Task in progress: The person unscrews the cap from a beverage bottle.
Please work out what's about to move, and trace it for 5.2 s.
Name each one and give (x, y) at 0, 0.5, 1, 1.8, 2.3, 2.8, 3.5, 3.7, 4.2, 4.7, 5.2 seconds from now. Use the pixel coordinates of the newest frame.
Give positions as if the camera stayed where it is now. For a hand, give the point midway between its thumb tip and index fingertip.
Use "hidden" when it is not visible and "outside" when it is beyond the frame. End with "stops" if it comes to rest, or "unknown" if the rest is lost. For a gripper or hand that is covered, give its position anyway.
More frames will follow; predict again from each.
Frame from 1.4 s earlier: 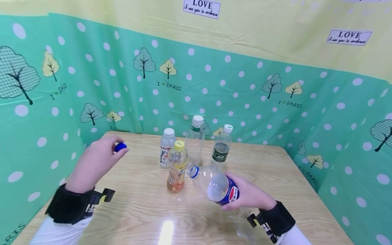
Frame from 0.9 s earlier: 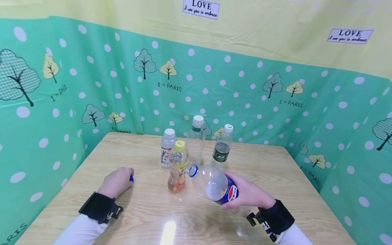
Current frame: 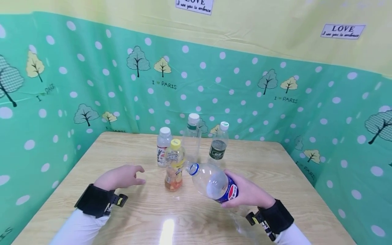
clear Pepsi bottle with blue label: (220, 186) (265, 149) (278, 138) (270, 146) stops
clear water bottle with dark green label: (217, 148) (217, 148) (217, 148) (217, 148) (217, 148) (217, 148) (218, 148) (218, 147) (219, 155) (219, 176) (211, 189)
white bottle cap with green logo: (224, 125) (224, 125) (224, 125) (224, 125) (224, 125) (224, 125) (224, 125) (224, 126) (223, 132) (208, 159) (193, 175)
left hand: (140, 179) (139, 177) (137, 180) (136, 180) (141, 179) (137, 183) (137, 184) (136, 185) (139, 180) (152, 161) (189, 178)
right hand: (217, 190) (260, 152) (279, 136) (271, 148) (279, 133) (231, 189) (217, 144) (213, 145) (212, 152) (211, 180) (204, 193)

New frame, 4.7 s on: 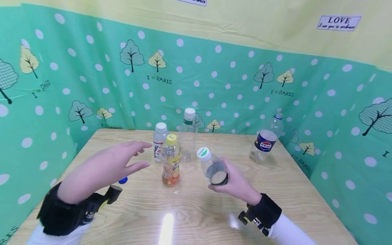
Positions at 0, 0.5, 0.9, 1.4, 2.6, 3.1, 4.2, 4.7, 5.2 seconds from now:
clear water bottle with dark green label: (216, 171) (208, 183) (205, 184) (204, 183) (206, 180) stops
white bottle cap with green logo: (204, 154) (189, 170) (185, 172) stops
left hand: (148, 157) (185, 174) (184, 175) (181, 173) (182, 171) (186, 169) (184, 176) (186, 174) (182, 176)
right hand: (208, 175) (201, 188) (200, 190) (201, 189) stops

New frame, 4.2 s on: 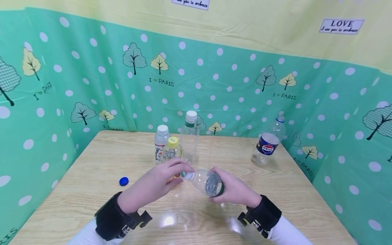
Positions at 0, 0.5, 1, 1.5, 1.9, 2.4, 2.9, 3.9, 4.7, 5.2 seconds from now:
left hand: (185, 179) (187, 177) (183, 179) (189, 177) (185, 178) (189, 176) (185, 176) (186, 176) (191, 169) (189, 178)

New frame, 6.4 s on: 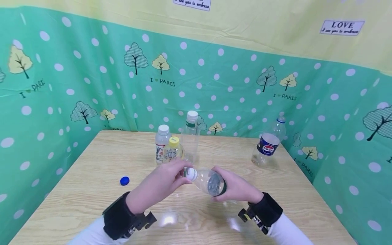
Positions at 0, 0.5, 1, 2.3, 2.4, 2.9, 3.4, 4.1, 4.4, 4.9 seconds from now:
left hand: (190, 176) (187, 180) (190, 175) (192, 168) (191, 171) (188, 174) (187, 177) (189, 171) (187, 171) (185, 175)

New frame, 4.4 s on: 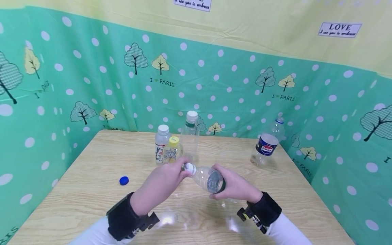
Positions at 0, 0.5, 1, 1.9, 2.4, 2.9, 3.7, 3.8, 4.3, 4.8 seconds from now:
left hand: (187, 170) (185, 174) (192, 166) (184, 175) (193, 164) (189, 170) (190, 166) (192, 164) (190, 170) (186, 173)

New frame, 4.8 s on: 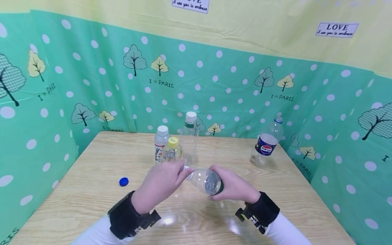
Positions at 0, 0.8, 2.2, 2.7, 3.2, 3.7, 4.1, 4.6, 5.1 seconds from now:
left hand: (185, 174) (186, 170) (184, 171) (190, 165) (185, 170) (188, 163) (187, 169) (182, 173) (190, 162)

